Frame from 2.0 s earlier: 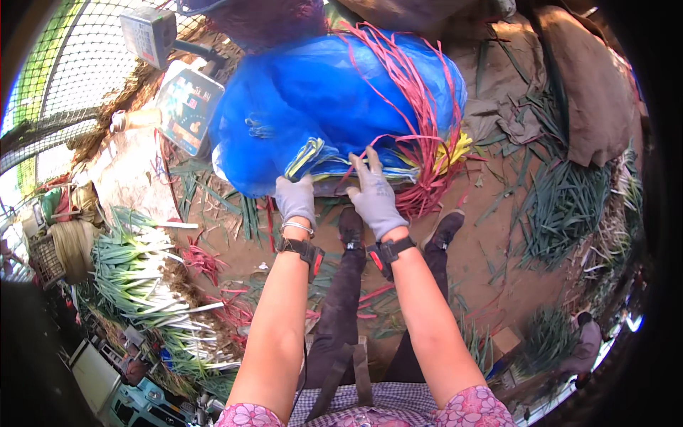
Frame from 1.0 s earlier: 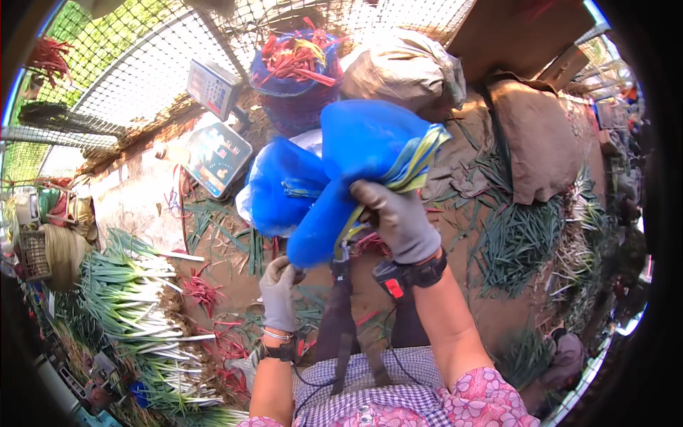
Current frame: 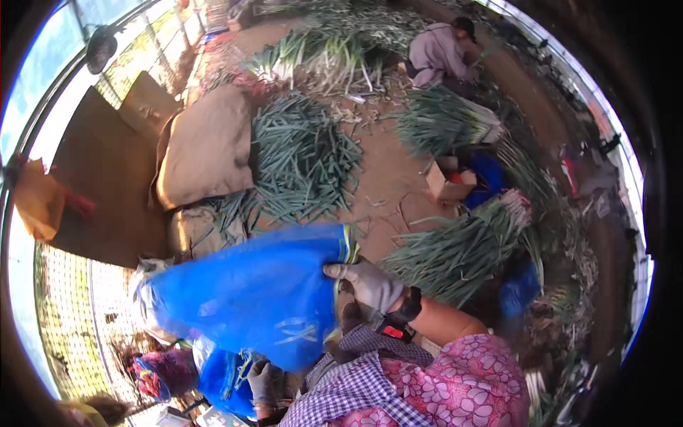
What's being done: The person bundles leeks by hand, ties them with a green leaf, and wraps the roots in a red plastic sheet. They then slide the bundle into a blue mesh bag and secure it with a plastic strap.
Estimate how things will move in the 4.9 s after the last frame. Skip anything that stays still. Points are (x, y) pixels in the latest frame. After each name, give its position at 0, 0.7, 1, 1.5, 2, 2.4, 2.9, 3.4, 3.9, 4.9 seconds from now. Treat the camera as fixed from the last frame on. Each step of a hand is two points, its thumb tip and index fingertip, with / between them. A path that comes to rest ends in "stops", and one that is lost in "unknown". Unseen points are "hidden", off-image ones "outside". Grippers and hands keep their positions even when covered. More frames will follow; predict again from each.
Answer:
blue mesh bags with yellow drawstrings: (261, 294) (442, 188) (481, 182) (487, 173) (478, 185) stops
left hand: (270, 363)/(270, 361) (283, 242)/(283, 243) (326, 152)/(325, 156) (367, 150)/(365, 154) (360, 156)/(357, 159) (346, 179)/(342, 181) (390, 248)/(384, 250) (384, 266)/(378, 267) (378, 285)/(370, 286) (285, 294)/(280, 292)
right hand: (330, 267)/(322, 260) (494, 155)/(496, 156) (516, 144)/(517, 145) (526, 131)/(526, 134) (465, 184)/(467, 184) (371, 333)/(371, 332) (386, 371)/(387, 371) (405, 390)/(405, 389) (398, 378)/(395, 375) (358, 346)/(368, 348)

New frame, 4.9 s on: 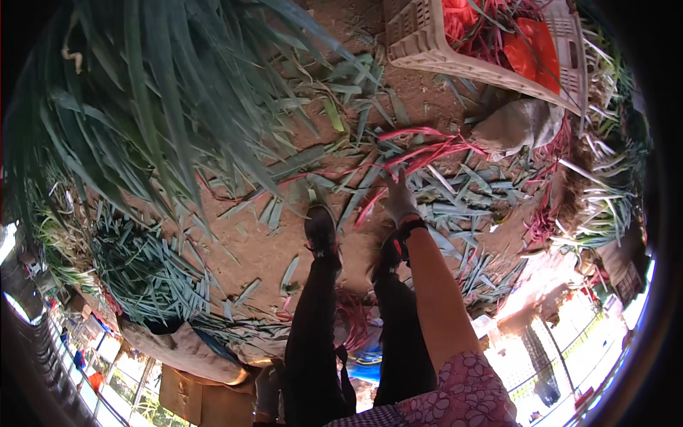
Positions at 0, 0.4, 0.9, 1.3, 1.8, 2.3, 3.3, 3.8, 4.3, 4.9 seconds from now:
red plastic strap: (320, 176) (400, 196) hidden hidden hidden hidden hidden hidden hidden hidden
tied leek bundle: (139, 75) (139, 75) (139, 75) (139, 75) (139, 75) (139, 75) (139, 75) (139, 75) outside outside
left hand: (281, 368)/(282, 366) (280, 375)/(281, 369) (231, 362)/(239, 353) (188, 335)/(196, 321) (270, 346)/(272, 324) (146, 166)/(173, 166) unknown
right hand: (385, 197)/(392, 173) (457, 219)/(458, 203) unknown

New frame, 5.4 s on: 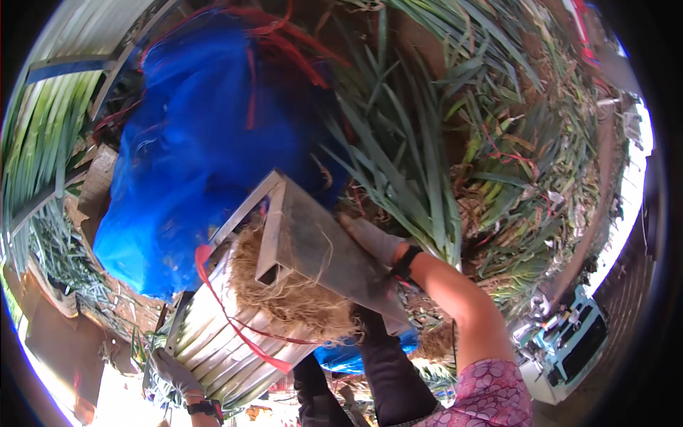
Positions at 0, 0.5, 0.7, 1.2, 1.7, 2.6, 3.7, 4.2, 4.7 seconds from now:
tied leek bundle: (235, 342) (221, 341) (221, 350) (228, 343) (197, 380) (194, 389) stops
metal end plate with two prongs: (326, 251) (549, 244) (526, 206) (517, 212) stops
white plastic crate: (290, 370) (290, 370) (290, 370) (290, 370) (290, 370) (296, 377) (300, 370) (290, 387) (290, 387)
red plastic sheet: hidden hidden hidden hidden hidden (299, 383) (299, 383) (299, 392) (302, 413)
bunch of red plastic sheets: (301, 386) (301, 386) (301, 386) (301, 386) (301, 386) (301, 386) (301, 386) (300, 392) (300, 413)
left hand: (158, 351)/(162, 352) (151, 348)/(154, 347) (156, 347)/(159, 347) (170, 341)/(167, 341) (189, 385)/(162, 380) (312, 383)/(312, 380) (322, 381)/(321, 382) (311, 393)/(312, 390) (309, 406)/(311, 407)
right hand: (340, 219)/(333, 234) (535, 241)/(524, 231) (533, 241)/(525, 233) (272, 343)/(264, 332) (192, 351)/(175, 332) (189, 313)/(178, 276) (267, 347)/(281, 345) (266, 376)/(270, 368) (276, 407)/(278, 400)

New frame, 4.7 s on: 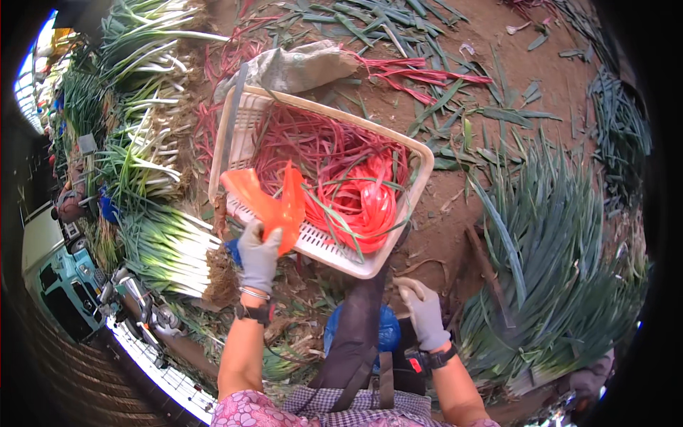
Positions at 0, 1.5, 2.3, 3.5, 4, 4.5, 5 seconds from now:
red plastic sheet: (267, 203) (406, 245) (503, 382) (472, 399) (475, 388) (464, 389) (464, 398)
bunch of red plastic sheets: (277, 211) (309, 179) (461, 405) hidden hidden hidden hidden
left hand: (284, 230)/(277, 231) (290, 186)/(276, 155) (466, 386)/(471, 380) (492, 383)/(493, 381) (490, 385)/(492, 382) (476, 389)/(478, 386) (466, 411)/(468, 405)
right hand: (403, 289)/(400, 279) (444, 290)/(439, 284) (472, 421)/(480, 396) (461, 419)/(465, 406) (458, 410)/(461, 398) (453, 410)/(454, 400) (457, 416)/(454, 413)

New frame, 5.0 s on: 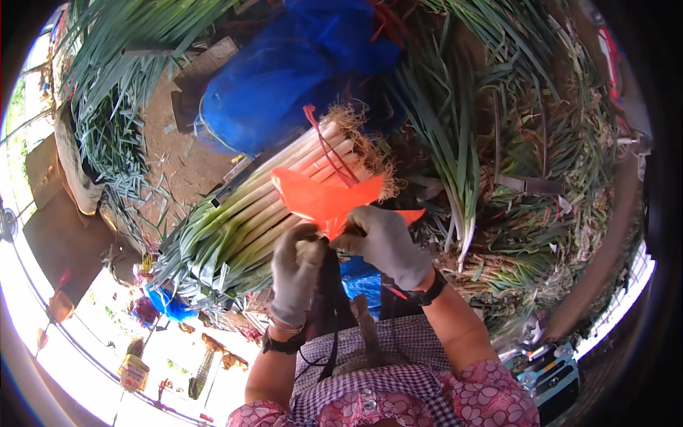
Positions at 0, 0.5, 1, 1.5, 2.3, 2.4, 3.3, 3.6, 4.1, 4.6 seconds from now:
red plastic sheet: (331, 200) (354, 223) (359, 212) (362, 207) (359, 201) (363, 230) (339, 167) (330, 179) (331, 179) (344, 160)
left hand: (311, 240)/(308, 230) (285, 226)/(299, 230) (314, 235)/(320, 241) (318, 236)/(316, 213) (339, 217)/(347, 212) (324, 219)/(326, 217) (322, 100)/(326, 107) (313, 101)/(321, 107) (293, 143)/(298, 135) (297, 148)/(301, 140)
right hand: (338, 238)/(349, 228) (410, 189)/(412, 188) (417, 195)/(419, 175) (413, 235)/(405, 230) (433, 245)/(426, 243) (432, 240)/(427, 234) (408, 192)/(402, 177) (361, 202)/(366, 195) (351, 219)/(352, 213) (362, 214)/(381, 194)

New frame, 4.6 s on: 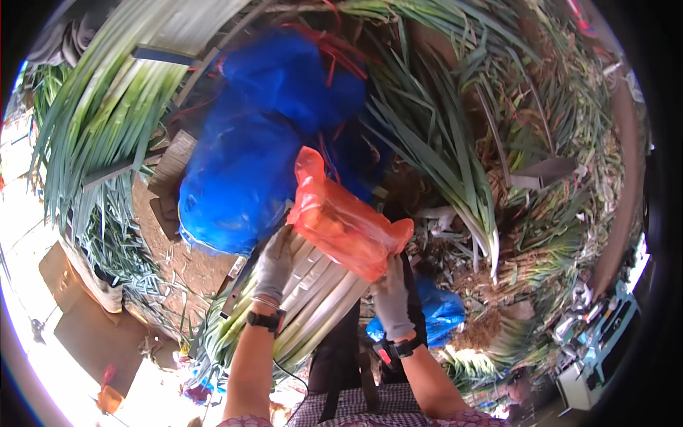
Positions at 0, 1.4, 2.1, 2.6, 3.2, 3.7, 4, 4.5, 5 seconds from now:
blue mesh bags with yellow drawstrings: (235, 179) (214, 124) (221, 141) stops
blue mesh bags with red drawstrings: (293, 77) (293, 77) (293, 77) (306, 46) (572, 218) hidden hidden hidden hidden
tied leek bundle: (304, 294) (290, 290) (282, 289) (277, 300) hidden hidden hidden hidden hidden
red plastic sheet: (344, 222) (360, 205) (363, 216) (363, 216) (363, 216) (363, 216) (363, 216) hidden hidden
left hand: (287, 239)/(289, 227) (168, 127)/(164, 119) (312, 278)/(283, 251) (316, 266)/(287, 243) (524, 153)/(527, 129) unknown
right hand: (376, 283)/(390, 255) (377, 285)/(395, 251) (322, 145)/(321, 119) (410, 57)/(395, 33) outside/(505, 418) unknown

